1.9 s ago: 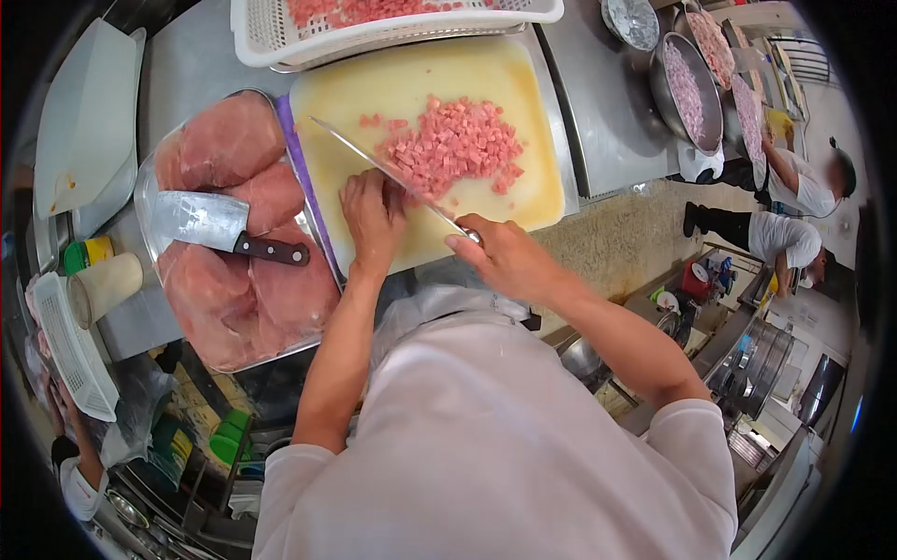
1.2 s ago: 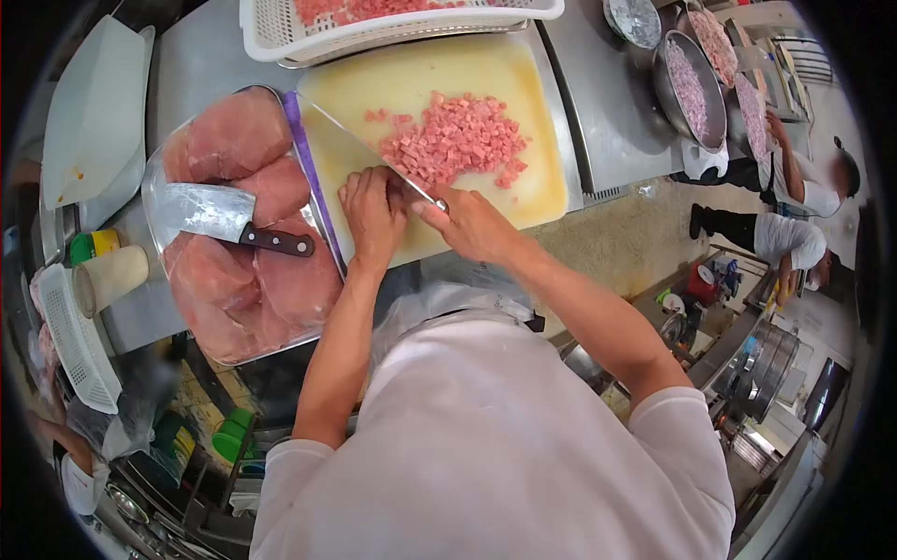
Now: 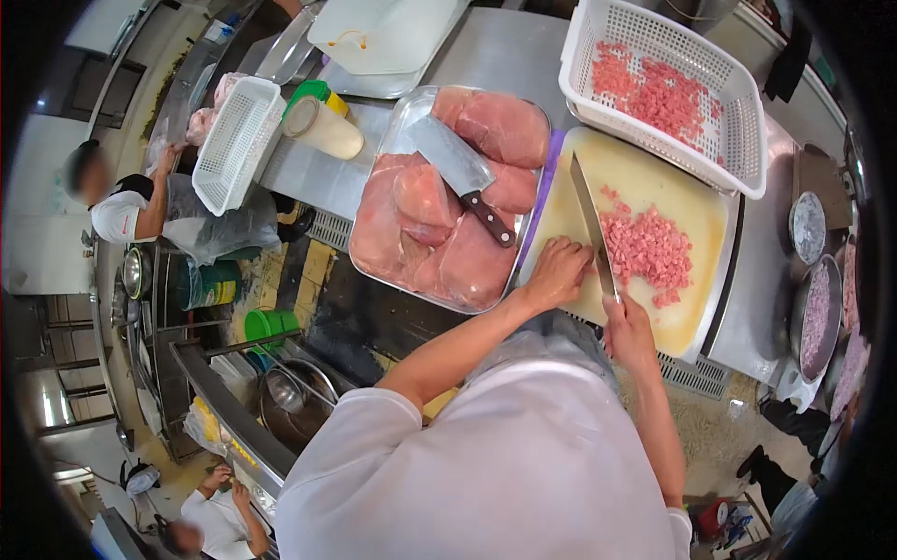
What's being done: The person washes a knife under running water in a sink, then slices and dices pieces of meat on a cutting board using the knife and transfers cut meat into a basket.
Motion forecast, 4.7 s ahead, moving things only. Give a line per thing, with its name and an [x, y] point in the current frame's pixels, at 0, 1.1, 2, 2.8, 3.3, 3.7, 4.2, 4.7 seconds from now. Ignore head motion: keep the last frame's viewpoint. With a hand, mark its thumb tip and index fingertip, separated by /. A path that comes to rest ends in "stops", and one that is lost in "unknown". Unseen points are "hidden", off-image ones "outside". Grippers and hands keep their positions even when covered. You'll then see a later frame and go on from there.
cleaver with light wooden handle: [594, 231] [686, 304] [701, 308] [754, 275] [710, 285] [674, 275] [648, 264] [724, 247]
pile of diced pink meat: [646, 249] [648, 249] [636, 250] [718, 164] [624, 238] [616, 243] [616, 224] [655, 138]
left hand: [576, 271]/[584, 265] [644, 248]/[640, 210] [665, 303]/[680, 258] [767, 210]/[773, 184] [665, 246]/[673, 223] [631, 226]/[627, 189] [655, 268]/[652, 222] [715, 184]/[715, 153]
right hand: [608, 292]/[604, 308] [656, 380]/[671, 366] [679, 357]/[673, 358] [738, 320]/[724, 310] [690, 357]/[696, 345] [668, 348]/[677, 334] [619, 331]/[621, 314] [698, 326]/[690, 311]

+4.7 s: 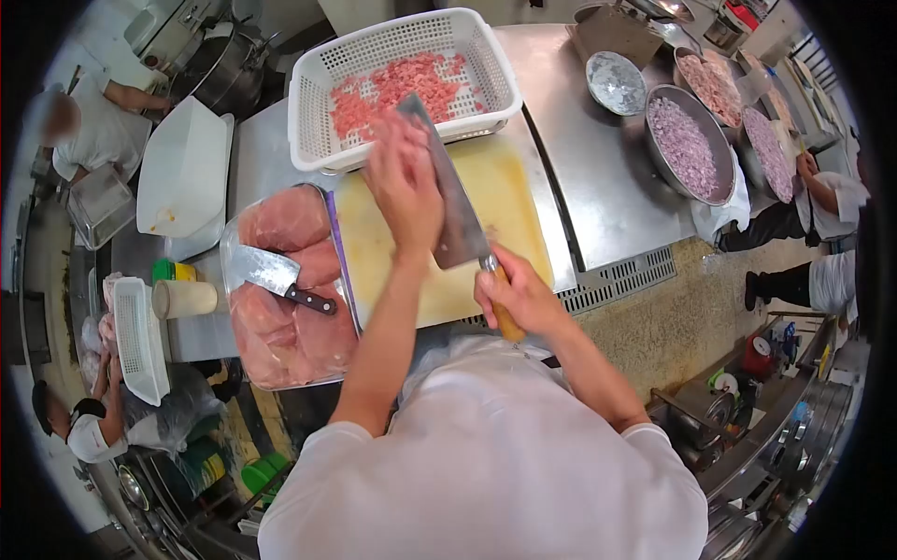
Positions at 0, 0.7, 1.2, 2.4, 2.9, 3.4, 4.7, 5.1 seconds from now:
cleaver with light wooden handle: [453, 196] [494, 220] [496, 233] [489, 238] [484, 235] [484, 233] [468, 250] [468, 251]
pile of diced pink meat: [406, 137] [391, 99] [391, 99] [391, 99] [391, 99] [391, 99] [391, 99] hidden
small chunk of pink meat: [258, 311] [258, 311] [258, 311] [258, 311] [243, 322] [417, 247] [442, 263] [442, 263]
left hand: [418, 151]/[401, 128] [427, 208]/[414, 179] [435, 253]/[386, 228] [262, 243]/[255, 242] [243, 319]/[227, 312] [433, 263]/[414, 231] [406, 208]/[399, 207] [455, 209]/[438, 214]
right hand: [470, 280]/[467, 269] [532, 276]/[535, 252] [531, 286]/[525, 280] [524, 296]/[527, 294] [524, 295]/[524, 286] [518, 294]/[522, 280] [516, 309]/[522, 303] [502, 292]/[516, 291]

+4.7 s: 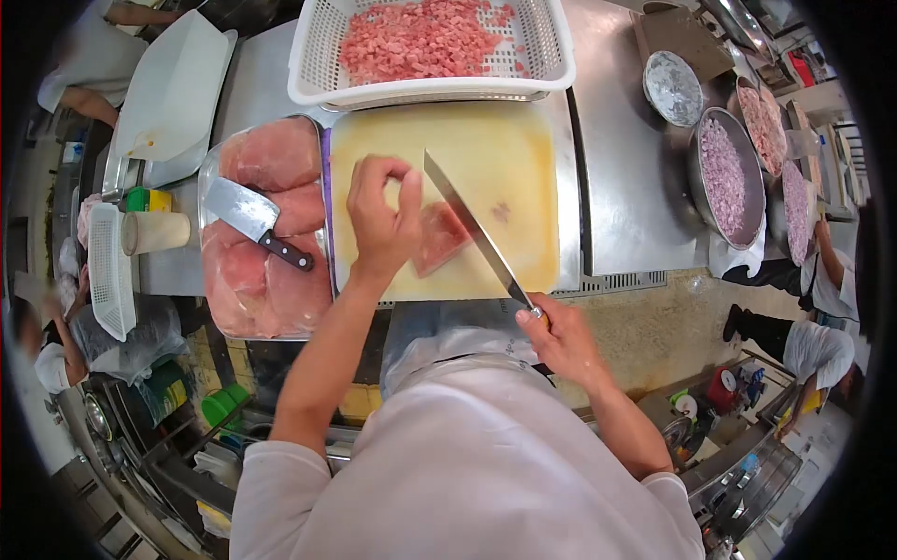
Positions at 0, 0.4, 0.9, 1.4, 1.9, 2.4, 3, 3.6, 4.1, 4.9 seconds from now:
cleaver with light wooden handle: [476, 232] [477, 235] [458, 216] [459, 216] [457, 214] [453, 209] [463, 233] [453, 219] [441, 231] [451, 254]
left hand: [416, 174]/[407, 172] [471, 181]/[450, 181] [447, 160]/[431, 158] [449, 158]/[425, 154] [429, 169]/[423, 166] [438, 150]/[417, 152] [445, 173]/[425, 171] [428, 158]/[413, 159] [427, 180]/[413, 178] [432, 191]/[416, 193]
right hand: [518, 315]/[523, 304] [509, 298]/[522, 294] [483, 273]/[495, 261] [480, 273]/[490, 258] [479, 263]/[488, 257] [483, 255]/[489, 236] [495, 286]/[504, 271] [480, 271]/[490, 254] [479, 294]/[487, 278] [483, 320]/[496, 297]

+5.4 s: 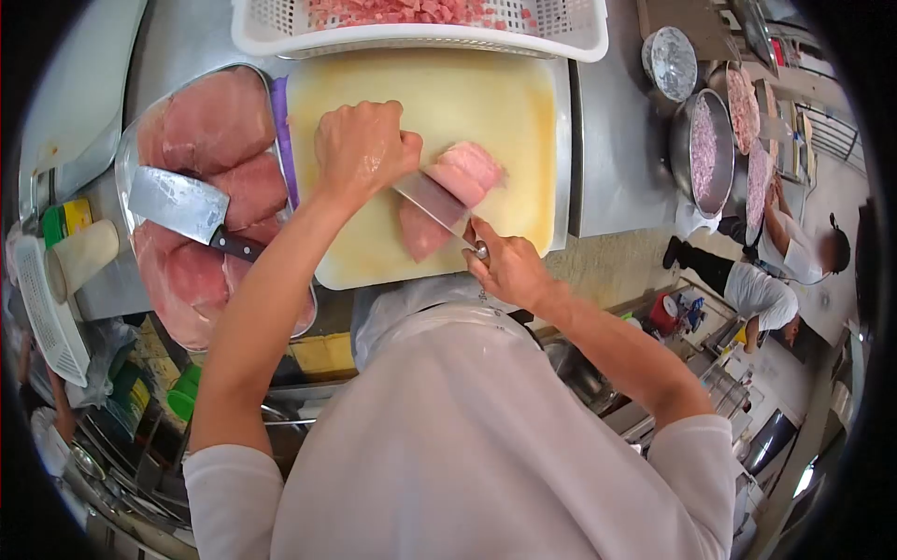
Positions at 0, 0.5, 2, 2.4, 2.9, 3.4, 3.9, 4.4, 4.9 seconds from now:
cleaver with light wooden handle: [428, 199] [458, 248] [421, 212] [451, 260] [419, 224] [438, 259] [414, 228] [439, 273] [415, 246]
left hand: [400, 137]/[382, 134] [436, 177]/[412, 172] [396, 144]/[375, 141] [434, 178]/[404, 175] [396, 149]/[376, 150] [416, 164]/[387, 163] [395, 152]/[374, 148] [407, 181]/[385, 175] [390, 173]/[373, 169]
right hand: [469, 255]/[475, 233] [500, 319]/[507, 296] [465, 272]/[467, 249] [495, 326]/[500, 295] [465, 289]/[466, 261] [479, 321]/[481, 295] [458, 287]/[461, 266] [473, 331]/[477, 303] [458, 311]/[461, 294]

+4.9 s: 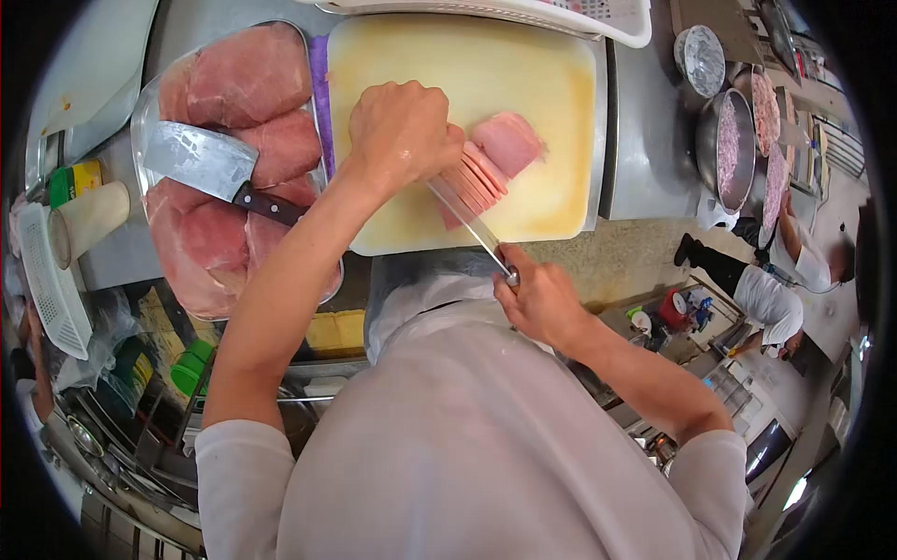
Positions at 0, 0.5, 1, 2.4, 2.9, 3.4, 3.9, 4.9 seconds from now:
cleaver with light wooden handle: [460, 210] [466, 220] [457, 215] [514, 217] [484, 188] [488, 205] [468, 183] [462, 186]
left hand: [440, 132]/[421, 128] [450, 127]/[422, 125] [439, 144]/[417, 142] [518, 108]/[503, 97] [463, 109]/[441, 104] [466, 108]/[443, 106] [443, 100]/[425, 97] [455, 190]/[454, 182]
right hand: [498, 281]/[502, 264] [504, 292]/[509, 267] [501, 285]/[505, 267] [543, 281]/[545, 252] [520, 256]/[527, 233] [523, 275]/[529, 249] [501, 246]/[507, 226] [514, 269]/[520, 241]

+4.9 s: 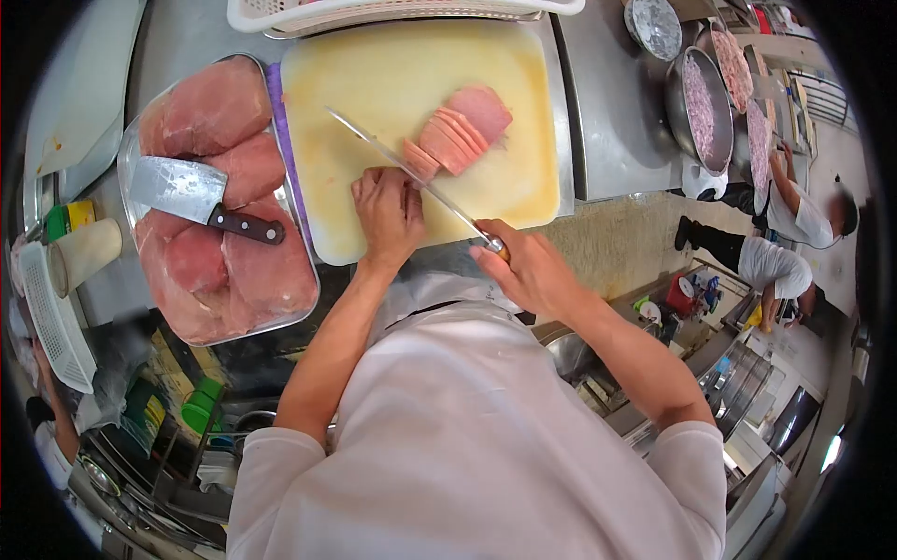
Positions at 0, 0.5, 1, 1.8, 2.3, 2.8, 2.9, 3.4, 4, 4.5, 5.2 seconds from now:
cleaver with light wooden handle: [413, 178] [394, 158] [395, 160] [539, 139] [543, 141] [542, 137] [541, 135] [539, 124] [487, 156] [463, 158] [534, 155]
small chunk of pink meat: [453, 136] [453, 136] [453, 136] [459, 132] [469, 135] [471, 133] [473, 132] [474, 129] [471, 138] [472, 131] [467, 142]
left hand: [413, 187]/[411, 178] [414, 190]/[412, 182] [410, 193]/[413, 183] [461, 171]/[428, 132] [461, 175]/[436, 137] [459, 176]/[436, 136] [460, 177]/[435, 136] [453, 167]/[440, 130] [438, 176]/[390, 130] [444, 167]/[426, 150] [400, 123]/[392, 106]
right hand: [476, 252]/[483, 226] [459, 226]/[467, 216] [461, 230]/[467, 219] [562, 235]/[554, 212] [577, 219]/[559, 205] [577, 213]/[559, 202] [577, 211]/[561, 200] [572, 203]/[557, 200] [545, 249]/[526, 235] [512, 231]/[509, 218] [577, 247]/[558, 238]

